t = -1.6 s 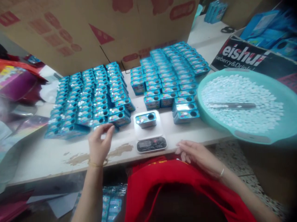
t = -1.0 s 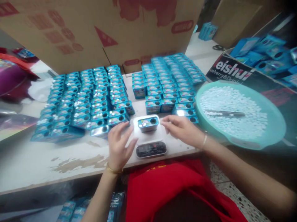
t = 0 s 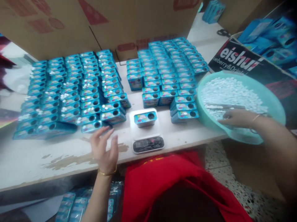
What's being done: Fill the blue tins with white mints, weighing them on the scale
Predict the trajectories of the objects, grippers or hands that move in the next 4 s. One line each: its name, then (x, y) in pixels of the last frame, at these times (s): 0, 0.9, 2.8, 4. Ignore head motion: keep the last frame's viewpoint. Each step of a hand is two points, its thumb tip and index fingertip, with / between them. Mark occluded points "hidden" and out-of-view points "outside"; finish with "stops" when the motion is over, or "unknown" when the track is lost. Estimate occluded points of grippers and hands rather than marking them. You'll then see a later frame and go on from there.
blue mint tin: (113, 116) (113, 116) (111, 111) (143, 120)
left hand: (116, 138)/(115, 130) (119, 145)/(119, 141) (120, 101)/(117, 95) (129, 119)/(127, 112)
right hand: (213, 114)/(226, 118) (157, 115)/(152, 115) unknown

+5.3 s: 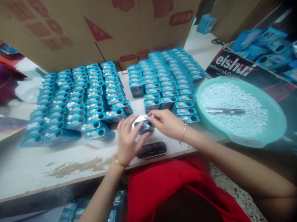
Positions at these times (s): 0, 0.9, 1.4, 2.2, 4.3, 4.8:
blue mint tin: (145, 126) (145, 126) (146, 126) (123, 50) (134, 64) (134, 64)
left hand: (147, 134)/(146, 123) (126, 140)/(126, 133) (148, 138)/(149, 128) (125, 52)/(124, 45) (140, 121)/(136, 115) (120, 134)/(118, 128)
right hand: (146, 118)/(148, 122) (218, 126)/(219, 127) (220, 124)/(221, 126) unknown

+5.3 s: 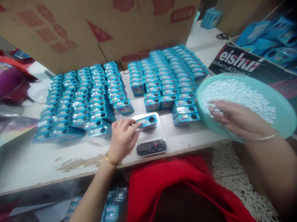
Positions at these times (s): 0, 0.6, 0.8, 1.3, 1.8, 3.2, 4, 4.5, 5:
blue mint tin: (147, 123) (147, 123) (146, 123) (147, 123) (147, 123) (147, 122) (125, 51) (128, 61) (131, 61)
handful of white mints: (214, 109) (152, 115) (151, 114) hidden hidden hidden hidden hidden hidden
left hand: (139, 131)/(142, 124) (140, 129)/(142, 124) (139, 130)/(141, 124) (134, 140)/(134, 133) (132, 148)/(132, 140) (153, 128)/(152, 115) (128, 54)/(127, 49) (133, 60)/(132, 60) (127, 104)/(124, 100)
right hand: (212, 105)/(208, 105) (150, 120)/(148, 119) (148, 121)/(146, 118) (166, 126)/(167, 128) (165, 151)/(160, 146) (171, 127)/(170, 130) unknown

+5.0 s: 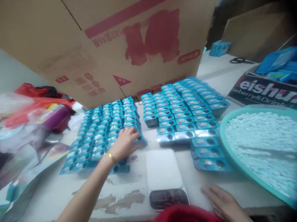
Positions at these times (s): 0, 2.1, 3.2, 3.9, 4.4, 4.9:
blue mint tin: (137, 141) (160, 167) stops
left hand: (141, 142)/(139, 137) (139, 184)/(140, 177) (137, 192)/(138, 187) stops
right hand: (201, 187)/(205, 194) (195, 216)/(195, 215) (164, 168)/(159, 165) (268, 176)/(276, 183) (254, 166)/(256, 167) (167, 165)/(164, 166)

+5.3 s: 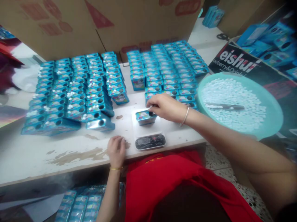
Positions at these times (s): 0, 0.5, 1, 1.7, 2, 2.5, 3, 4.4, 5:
blue mint tin: (146, 117) (146, 117) (146, 117) (146, 117) (144, 109) (137, 74) (138, 84) (140, 86) (140, 86)
left hand: (123, 140)/(124, 139) (124, 140)/(124, 139) (124, 140)/(124, 139) (138, 122)/(133, 111) (143, 111)/(144, 102) (136, 75)/(134, 69) (135, 85)/(135, 79) (127, 129)/(127, 126) (128, 137)/(131, 134)
right hand: (150, 109)/(147, 111) (148, 106)/(146, 109) (157, 103)/(155, 103) (180, 130)/(177, 131) (179, 129)/(176, 132) (179, 128)/(176, 132) (179, 128)/(176, 133) (174, 129)/(172, 131) (158, 128)/(161, 134)

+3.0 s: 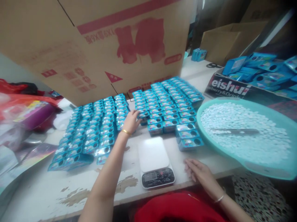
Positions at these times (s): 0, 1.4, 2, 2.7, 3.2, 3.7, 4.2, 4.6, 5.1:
white digital scale: (155, 162) (155, 162) (151, 166) (147, 168) stops
left hand: (140, 120)/(140, 114) (133, 163)/(134, 159) (135, 171)/(139, 167) (147, 165)/(144, 155) (128, 177)/(127, 169) (129, 181)/(129, 175) stops
right hand: (186, 161)/(186, 166) (181, 162)/(181, 163) (165, 160)/(169, 168) (140, 147)/(140, 150) (229, 143)/(236, 143) (237, 136)/(238, 136) (160, 144)/(161, 146) (145, 152)/(143, 153) (161, 146)/(161, 146)

